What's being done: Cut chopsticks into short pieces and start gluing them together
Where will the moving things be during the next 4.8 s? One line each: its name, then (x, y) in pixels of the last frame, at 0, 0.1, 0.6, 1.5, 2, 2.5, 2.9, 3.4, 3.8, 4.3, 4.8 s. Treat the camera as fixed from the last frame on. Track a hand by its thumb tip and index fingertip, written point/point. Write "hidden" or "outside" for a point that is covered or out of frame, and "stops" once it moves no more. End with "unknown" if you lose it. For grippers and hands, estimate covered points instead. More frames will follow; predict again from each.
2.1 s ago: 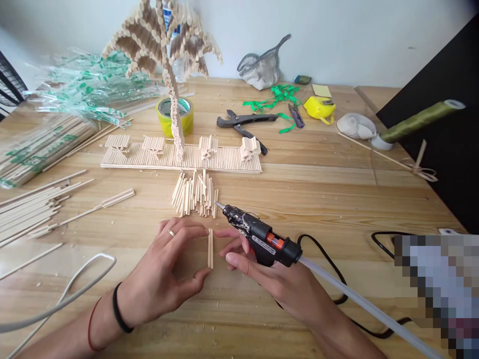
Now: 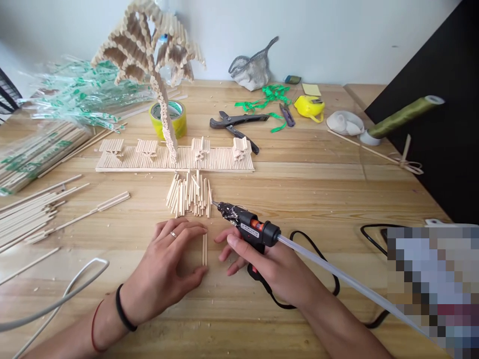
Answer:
black hot glue gun: (249, 226) (250, 224) (252, 234) (245, 237) (258, 241) (268, 249) (269, 250) (269, 252) (268, 229) (251, 232) (249, 234)
glued pair of short wooden sticks: (204, 249) (204, 249) (209, 255) (207, 260) (208, 252) (211, 252) (212, 255) (212, 256) (214, 234) (208, 244) (208, 249)
short wooden stick: hidden hidden hidden (171, 221) (171, 221) (171, 221) (171, 221) (171, 221) (171, 221) (170, 225) (204, 244)
left hand: (200, 259)/(210, 235) (200, 260)/(210, 236) (207, 277)/(215, 242) (185, 257)/(201, 247) (188, 252)/(192, 254) (192, 251)/(191, 257) (192, 255)/(194, 260) (193, 255)/(195, 258) (174, 226)/(173, 227) (165, 229)/(164, 235) (191, 252)/(190, 258)
right hand: (228, 234)/(219, 241) (229, 232)/(221, 241) (222, 252)/(237, 253) (217, 261)/(232, 258) (224, 250)/(222, 250) (226, 258)/(223, 252) (228, 259)/(227, 257) (226, 261)/(227, 264) (232, 240)/(232, 235) (224, 241)/(223, 240) (224, 245)/(222, 240)

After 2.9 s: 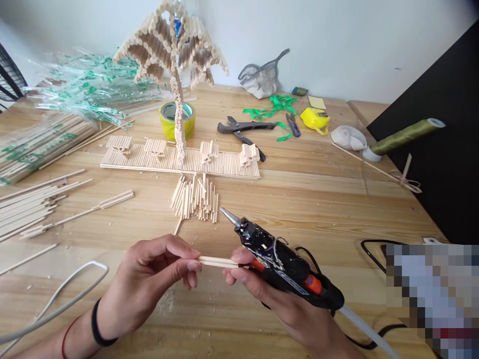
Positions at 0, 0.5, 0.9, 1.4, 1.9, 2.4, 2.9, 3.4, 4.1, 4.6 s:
black hot glue gun: (279, 261) (279, 263) (276, 239) (258, 240) (256, 242) (253, 244) (253, 251) (260, 243) (245, 244) (263, 247)
glued pair of short wooden sticks: (219, 262) (219, 263) (220, 240) (214, 251) (212, 255) (212, 259) (209, 260) (199, 275) (197, 273) (193, 244)
short wooden stick: (178, 226) (178, 226) (178, 226) (176, 228) (212, 251) (217, 257) (213, 256) (218, 245) (215, 250) (199, 249)
left hand: (199, 261)/(201, 267) (200, 261)/(202, 265) (179, 229)/(176, 229) (168, 231)/(166, 237) (196, 257)/(193, 263) (201, 260)/(196, 265) (195, 248)/(195, 253) (176, 234)/(184, 236) (202, 285)/(197, 259) (196, 266)/(196, 217)
right hand: (235, 268)/(234, 266) (233, 269)/(235, 273) (239, 248)/(238, 242) (231, 249)/(228, 247) (231, 252)/(227, 247) (227, 255)/(224, 253) (225, 258)/(225, 262) (230, 248)/(233, 252) (222, 253)/(229, 254) (239, 252)/(245, 276)

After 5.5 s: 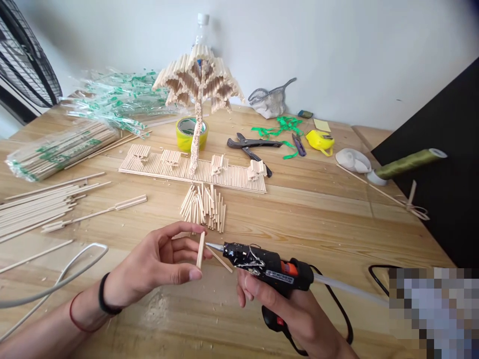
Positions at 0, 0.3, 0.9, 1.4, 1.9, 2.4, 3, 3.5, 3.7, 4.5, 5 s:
left hand: (199, 276)/(204, 231) (200, 281)/(204, 232) (201, 270)/(199, 226) (203, 271)/(201, 229) (203, 274)/(203, 232) (203, 274)/(203, 234) (204, 277)/(204, 235) (205, 278)/(206, 238) (205, 279)/(206, 238) (206, 287)/(208, 242) (207, 286)/(208, 242)
right hand: (247, 275)/(247, 298) (249, 275)/(247, 297) (251, 285)/(251, 302) (247, 289)/(244, 296) (245, 291)/(235, 292) (244, 285)/(241, 297) (244, 279)/(237, 287) (245, 272)/(248, 290) (245, 271)/(252, 289) (245, 266)/(256, 285) (246, 263)/(261, 286)

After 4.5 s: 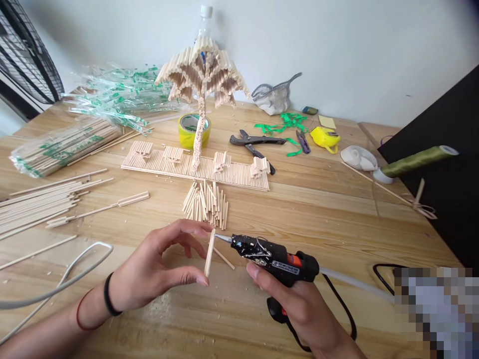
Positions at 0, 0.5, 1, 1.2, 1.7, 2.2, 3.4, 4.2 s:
black hot glue gun: (273, 260) (273, 258) (273, 260) (273, 261) (275, 267) (276, 273) (274, 282) (287, 255)
glued pair of short wooden sticks: (210, 253) (210, 254) (210, 252) (209, 252) (208, 249) (207, 247) (206, 245) (202, 238)
left hand: (209, 283)/(211, 238) (210, 282)/(210, 238) (210, 280)/(210, 236) (211, 278)/(211, 234) (210, 276)/(210, 234) (208, 275)/(209, 229) (208, 270)/(206, 232) (203, 264)/(199, 230)
right hand: (248, 263)/(259, 282) (248, 260)/(263, 283) (248, 262)/(263, 285) (249, 263)/(262, 285) (249, 268)/(268, 295) (248, 275)/(251, 282) (249, 293)/(243, 286) (253, 253)/(263, 274)

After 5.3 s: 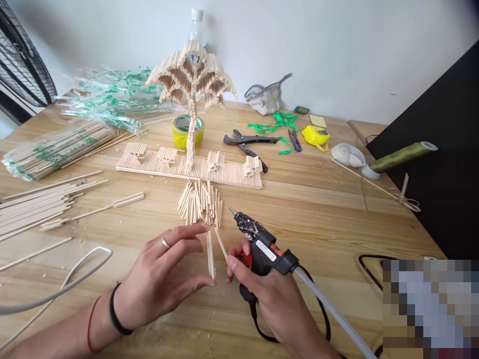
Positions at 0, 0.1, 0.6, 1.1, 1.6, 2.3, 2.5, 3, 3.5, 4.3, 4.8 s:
black hot glue gun: (263, 248) (259, 251) (253, 254) (250, 254) (257, 254) (262, 258) (259, 259) (260, 260) (261, 261) (262, 267) (256, 272)
glued pair of short wooden sticks: (210, 255) (211, 255) (212, 256) (211, 257) (211, 257) (213, 262) (214, 265) (214, 262) stops
short wooden stick: (222, 245) (219, 250) (216, 254) (215, 256) (214, 256) (214, 261) (215, 264) (216, 261) stops
left hand: (210, 278)/(206, 252) (213, 277)/(207, 252) (212, 276)/(210, 253) (211, 275)/(211, 252) (213, 279)/(209, 250) (217, 291)/(219, 248) (219, 300)/(221, 253) (217, 290)/(215, 249) (215, 290)/(217, 252) (211, 283)/(214, 253) (208, 281)/(210, 257)
right hand: (228, 255)/(239, 256) (226, 259)/(238, 260) (223, 264)/(234, 264) (219, 263)/(232, 267) (224, 262)/(230, 265) (224, 281)/(218, 254) (216, 288)/(219, 265) (214, 291)/(220, 246) (218, 286)/(220, 238) (216, 284)/(217, 245) (217, 280)/(219, 251)

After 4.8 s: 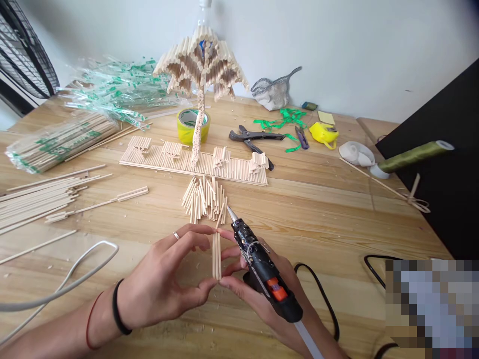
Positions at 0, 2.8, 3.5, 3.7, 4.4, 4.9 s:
black hot glue gun: (262, 269) (252, 217) stops
glued pair of short wooden sticks: (216, 256) (196, 288) (190, 262) (189, 258) (195, 262) (195, 268)
short wooden stick: (219, 256) (200, 289) (193, 262) (192, 258) (198, 262) (198, 269)
short wooden stick: hidden (207, 245) (207, 245) (207, 245) (225, 243) (227, 244)
left hand: (212, 277)/(215, 253) (195, 317)/(203, 272) (183, 279)/(192, 252) (183, 275)/(192, 248) (187, 276)/(201, 250) (189, 282)/(205, 254)
right hand: (221, 276)/(223, 247) (248, 268)/(243, 243) (204, 272)/(202, 262) (200, 281)/(210, 291) (250, 235)/(244, 248) (206, 292)/(204, 255)

